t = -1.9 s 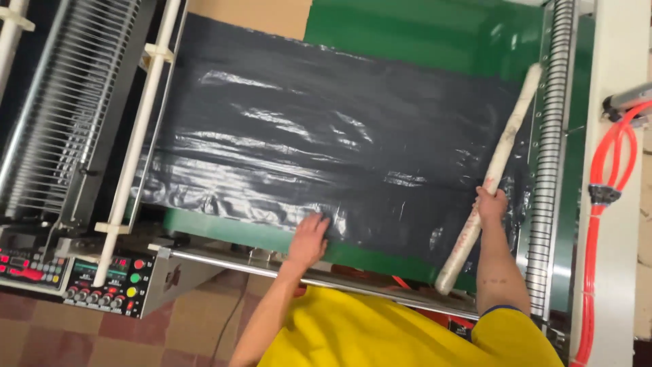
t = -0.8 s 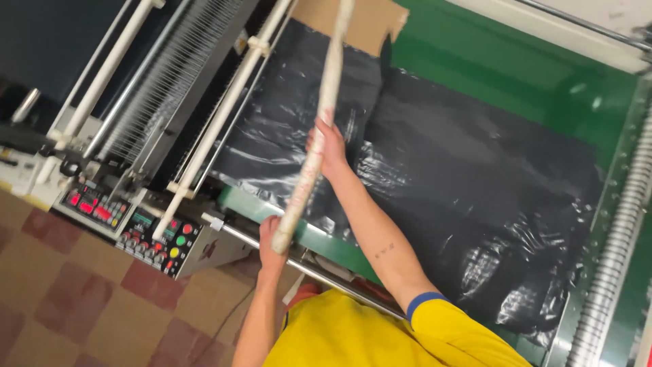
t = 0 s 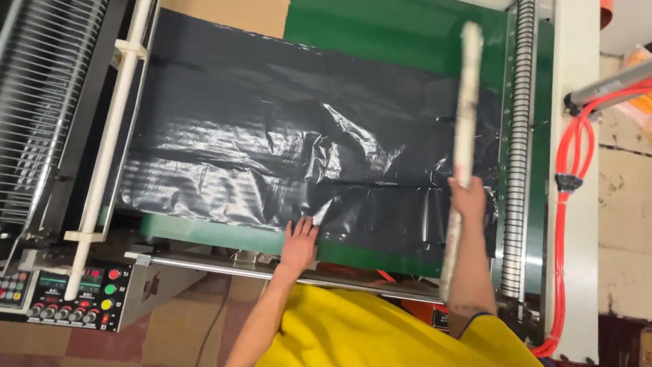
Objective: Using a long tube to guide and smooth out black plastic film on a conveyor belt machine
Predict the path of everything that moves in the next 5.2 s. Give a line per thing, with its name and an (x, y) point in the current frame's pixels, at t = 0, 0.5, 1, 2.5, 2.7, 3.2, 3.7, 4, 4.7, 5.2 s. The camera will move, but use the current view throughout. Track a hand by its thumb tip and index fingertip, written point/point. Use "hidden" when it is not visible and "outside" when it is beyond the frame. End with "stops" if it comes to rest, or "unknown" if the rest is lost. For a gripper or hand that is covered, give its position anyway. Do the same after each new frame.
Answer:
long white tube: (463, 163) (268, 118) (315, 133) (128, 128) (184, 118) (423, 185) (295, 149) (226, 145) (123, 128) (420, 150)
black plastic sheet: (311, 143) (330, 139) (330, 139) hidden hidden hidden hidden hidden hidden hidden
black plastic sheet: hidden hidden (265, 132) (347, 156) stops
black plastic sheet: hidden hidden hidden hidden hidden hidden hidden hidden (197, 118) (272, 129)
left hand: (314, 247)/(316, 225) (256, 248)/(251, 235) (222, 250)/(219, 240) (157, 159)/(123, 148) (201, 154)/(178, 136) (425, 197)/(415, 191) (299, 164)/(290, 162) (239, 163)/(227, 157) (136, 144)/(118, 142) (414, 174)/(407, 167)
right hand: (450, 178)/(459, 177) (266, 128)/(266, 118) (311, 148)/(312, 150) (451, 317)/(444, 283) outside unknown

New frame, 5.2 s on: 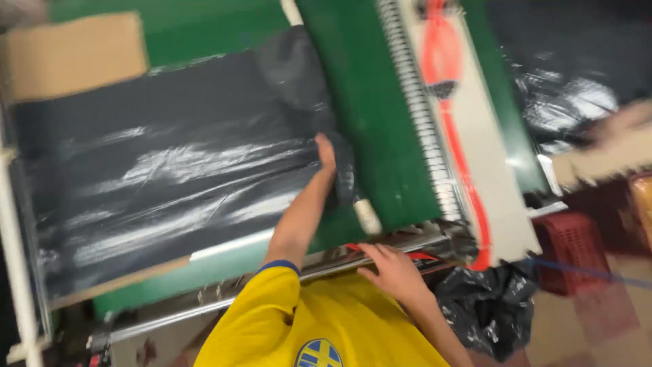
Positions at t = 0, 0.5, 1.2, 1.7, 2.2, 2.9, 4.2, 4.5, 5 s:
long white tube: (328, 117) (294, 117) (5, 262) (23, 261) (102, 189) (328, 110) (315, 116) (360, 115) (80, 217)
black plastic sheet: (183, 163) (221, 163) (261, 156) (289, 146) (289, 146) hidden hidden hidden hidden
black plastic sheet: hidden hidden hidden hidden (135, 185) (211, 168) (365, 118) hidden hidden
black plastic sheet: hidden hidden hidden hidden hidden hidden (136, 183) (197, 171) outside
left hand: (333, 142)/(325, 138) (299, 132)/(292, 130) (75, 289)/(52, 293) (68, 282)/(44, 286) (121, 206)/(103, 208) (333, 125)/(326, 122) (319, 134)/(311, 130) (365, 128)/(357, 126) (98, 228)/(81, 228)
right hand: (360, 271)/(358, 246) (355, 224)/(362, 205) (258, 242)/(258, 225) (279, 264)/(281, 254) (321, 264)/(319, 251) (360, 231)/(361, 229) (320, 272)/(321, 263) (363, 247)/(363, 245) (358, 217)/(365, 204)

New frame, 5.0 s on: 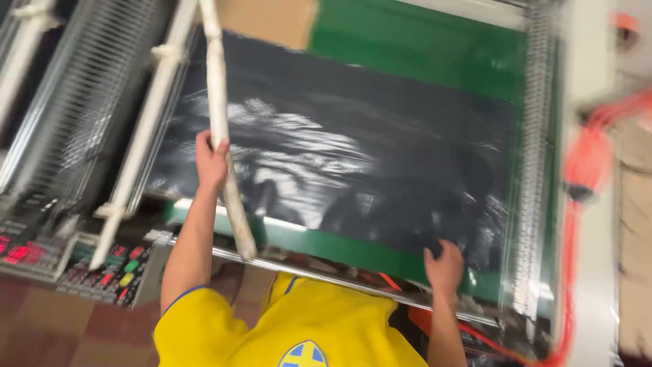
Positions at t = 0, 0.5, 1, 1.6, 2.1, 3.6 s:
long white tube: (218, 122) (217, 117) (467, 179) (246, 118) (153, 121) (128, 126)
black plastic sheet: hidden (221, 126) (322, 137) (326, 192) (326, 192) hidden
black plastic sheet: hidden hidden hidden hidden (218, 118) (359, 164)
left hand: (226, 139)/(212, 132) (222, 136)/(210, 132) (472, 186)/(462, 182) (250, 143)/(237, 130) (165, 146)/(148, 140) (141, 146)/(125, 142)
right hand: (428, 249)/(440, 240) (358, 263)/(361, 251) (426, 307)/(428, 303) (401, 248)/(416, 225) (375, 258)/(380, 250) (366, 247)/(369, 242)

